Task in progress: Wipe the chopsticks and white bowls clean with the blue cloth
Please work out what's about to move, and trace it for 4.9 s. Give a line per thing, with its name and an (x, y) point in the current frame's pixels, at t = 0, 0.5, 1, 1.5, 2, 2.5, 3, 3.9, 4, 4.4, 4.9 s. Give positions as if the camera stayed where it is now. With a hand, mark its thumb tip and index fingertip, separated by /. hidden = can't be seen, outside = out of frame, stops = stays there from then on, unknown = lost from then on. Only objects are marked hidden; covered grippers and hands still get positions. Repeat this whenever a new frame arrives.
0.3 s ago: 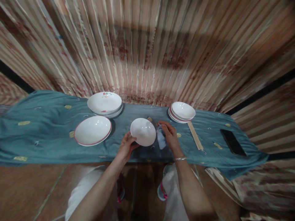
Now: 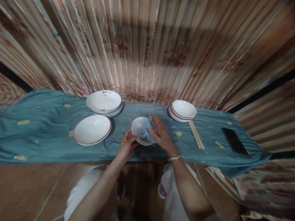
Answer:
light blue cloth: (147, 130) (147, 130) (142, 121) (154, 122) (143, 132) (147, 128) (143, 139) (148, 130) (148, 130) (139, 121) (147, 147)
left hand: (138, 136)/(135, 130) (140, 135)/(137, 128) stops
right hand: (150, 129)/(153, 116) (148, 138)/(143, 136) (141, 133)/(136, 123) (152, 133)/(146, 129) (143, 137)/(137, 131) (147, 136)/(143, 133) (142, 134)/(137, 131) (155, 124)/(154, 121) (154, 123)/(153, 120) (141, 129)/(137, 122) (146, 144)/(142, 143)

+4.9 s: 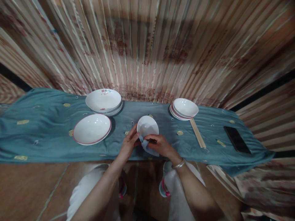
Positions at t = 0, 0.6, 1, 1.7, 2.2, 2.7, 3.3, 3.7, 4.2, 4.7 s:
light blue cloth: (147, 146) (146, 127) (146, 136) (147, 136) (146, 125) (153, 132) (146, 143) (148, 126) (150, 136) (144, 138)
right hand: (146, 144)/(143, 142) (149, 127)/(145, 123) (145, 140)/(141, 139) (146, 139)/(142, 141) (145, 126)/(141, 122) (154, 131)/(150, 130) (144, 137)/(140, 134) (148, 135)/(142, 127) (149, 141)/(146, 142) (145, 133)/(142, 127)

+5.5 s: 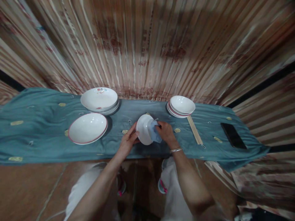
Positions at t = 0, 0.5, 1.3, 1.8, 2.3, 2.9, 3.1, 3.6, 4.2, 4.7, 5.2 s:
light blue cloth: (154, 131) (144, 121) (146, 142) (154, 132) (143, 126) (146, 134) (145, 141) (142, 123) (146, 134) (143, 136) (146, 118)
right hand: (156, 126)/(155, 125) (147, 121)/(143, 115) (146, 143)/(142, 143) (155, 130)/(152, 130) (145, 123)/(143, 117) (148, 137)/(143, 137) (144, 138)/(140, 139) (143, 122)/(142, 120) (149, 136)/(145, 135) (141, 132)/(139, 131) (149, 117)/(146, 115)

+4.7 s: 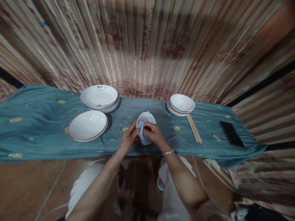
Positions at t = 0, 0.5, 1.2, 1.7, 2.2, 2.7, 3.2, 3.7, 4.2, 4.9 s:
light blue cloth: (143, 133) (146, 116) (147, 118) (141, 129) (146, 139) (142, 124) (150, 122) (145, 127) (147, 129) (150, 129)
right hand: (141, 130)/(140, 129) (149, 115)/(146, 113) (149, 117)/(147, 112) (141, 128)/(137, 125) (146, 140)/(142, 139) (144, 122)/(140, 121) (151, 127)/(148, 127) (141, 132)/(137, 124) (144, 135)/(142, 135) (150, 137)/(144, 137)

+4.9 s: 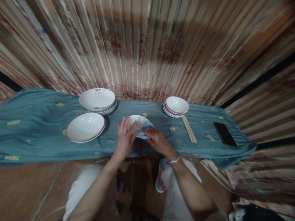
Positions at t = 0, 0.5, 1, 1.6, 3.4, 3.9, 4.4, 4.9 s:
small white floral bowl: (141, 126) (138, 127) (136, 124) (136, 125) (145, 129) (146, 130) (142, 131) (144, 129)
light blue cloth: (146, 130) (159, 130) (152, 125) (144, 120) (156, 116) (155, 114) (140, 120) (152, 121)
left hand: (136, 132)/(136, 122) (140, 139)/(143, 131) (138, 129)/(142, 129) (131, 126)/(134, 127) (131, 126)/(137, 130) (142, 133)/(142, 135) (140, 132)/(141, 132) (140, 130)/(142, 131)
right hand: (146, 138)/(141, 137) (156, 126)/(155, 124) unknown

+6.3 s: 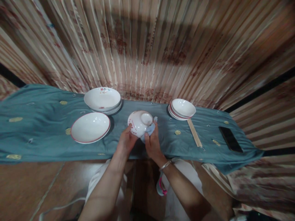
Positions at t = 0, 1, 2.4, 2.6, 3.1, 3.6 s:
small white floral bowl: (140, 124) (141, 122) (149, 132) (148, 130) (141, 126) (135, 125)
light blue cloth: (151, 129) (138, 124) (161, 123) (162, 125) (154, 133) (145, 134)
left hand: (132, 123)/(136, 118) (134, 126)/(135, 125) (140, 132)/(141, 134) (137, 130)/(139, 130) (130, 125)/(134, 118) (126, 124)/(131, 117)
right hand: (146, 133)/(153, 121) (139, 137)/(133, 126) (161, 118)/(156, 120) (160, 118)/(155, 120) (157, 124)/(149, 125) (140, 141)/(148, 128)

